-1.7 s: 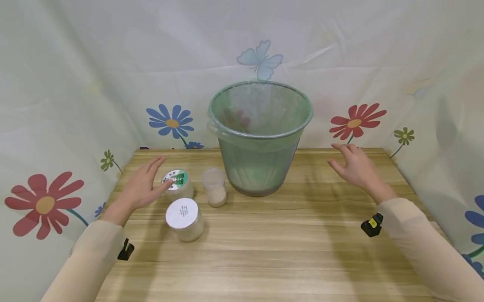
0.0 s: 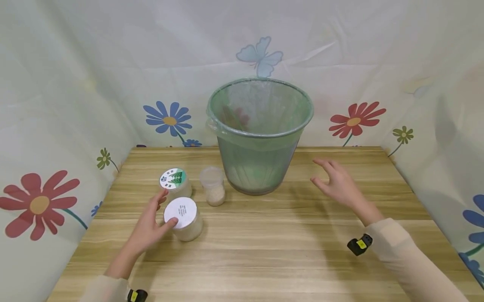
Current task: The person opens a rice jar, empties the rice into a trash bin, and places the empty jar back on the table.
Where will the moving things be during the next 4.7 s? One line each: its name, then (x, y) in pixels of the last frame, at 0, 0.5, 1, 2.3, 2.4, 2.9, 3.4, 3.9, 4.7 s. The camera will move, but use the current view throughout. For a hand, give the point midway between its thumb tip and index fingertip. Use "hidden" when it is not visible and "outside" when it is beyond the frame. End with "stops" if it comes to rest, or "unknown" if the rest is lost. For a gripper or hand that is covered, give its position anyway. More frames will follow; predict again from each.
clear plastic rice jar: (185, 223) (185, 223) (185, 222) (188, 218) (189, 217) (201, 212) (212, 207) (225, 203) (240, 202)
white round jar lid: (180, 212) (180, 212) (180, 212) (188, 207) (190, 206) (205, 202) (220, 198) (236, 195) (253, 197)
left hand: (178, 202) (183, 212) (187, 219) (192, 217) (193, 215) (203, 212) (213, 208) (225, 204) (239, 201)
right hand: (315, 169) (306, 173) (297, 175) (286, 180) (285, 181) (283, 181) (274, 181) (263, 184) (258, 183)

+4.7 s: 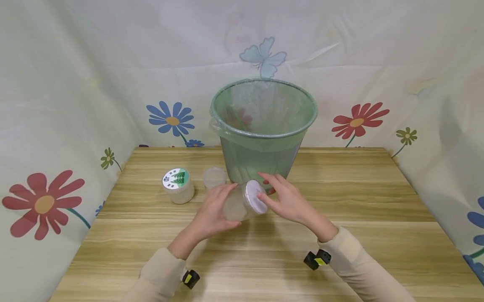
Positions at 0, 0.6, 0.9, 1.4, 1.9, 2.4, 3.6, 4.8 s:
clear plastic rice jar: (244, 202) (249, 200) (251, 198) (254, 196) (256, 194) stops
white round jar lid: (256, 197) (262, 194) (264, 192) (268, 189) (271, 189) (270, 189) (271, 191) (274, 189)
left hand: (243, 202) (249, 201) (250, 200) (254, 196) (255, 194) stops
right hand: (261, 184) (261, 186) (263, 187) (267, 185) (269, 184) (267, 186) (269, 191) (273, 183)

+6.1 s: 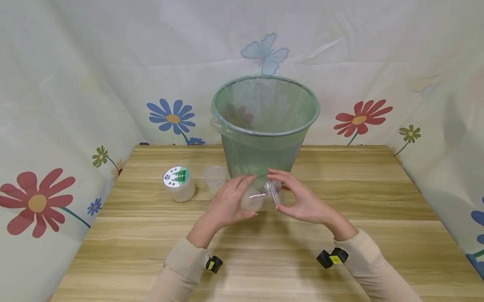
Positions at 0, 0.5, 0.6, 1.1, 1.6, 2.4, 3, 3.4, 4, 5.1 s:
clear plastic rice jar: (259, 193) (260, 193) (260, 193) (259, 193) (260, 193) (259, 192) (259, 191) (258, 193) hidden (250, 186)
white round jar lid: (276, 192) (277, 190) (277, 188) (277, 188) (279, 191) (278, 189) (278, 186) (278, 190) (281, 192) (285, 195)

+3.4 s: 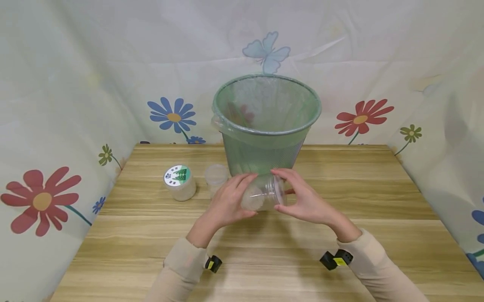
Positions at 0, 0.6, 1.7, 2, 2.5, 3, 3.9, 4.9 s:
clear plastic rice jar: (259, 192) hidden (251, 185) (248, 182) (247, 182) (246, 182) (246, 185) (249, 187)
white round jar lid: (279, 190) (281, 192) (286, 194) (286, 196) (289, 197) (294, 197) (301, 186) (302, 180)
right hand: (276, 188) (278, 190) (284, 192) (284, 194) (287, 196) (291, 195) (299, 184) (301, 177)

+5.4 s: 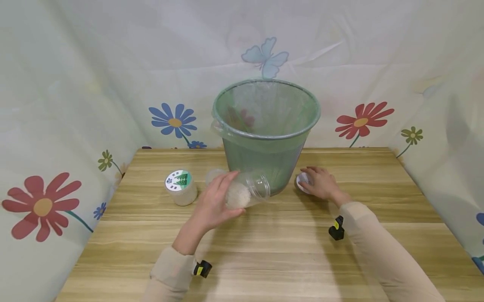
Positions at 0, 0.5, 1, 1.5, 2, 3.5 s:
clear plastic rice jar: (246, 190) (234, 183) (220, 178) (206, 174) (187, 157) hidden
left hand: (245, 190) (234, 185) (219, 181) (205, 177) (187, 159) unknown
right hand: (303, 175) (311, 166) (317, 162) (318, 152) (320, 138) unknown

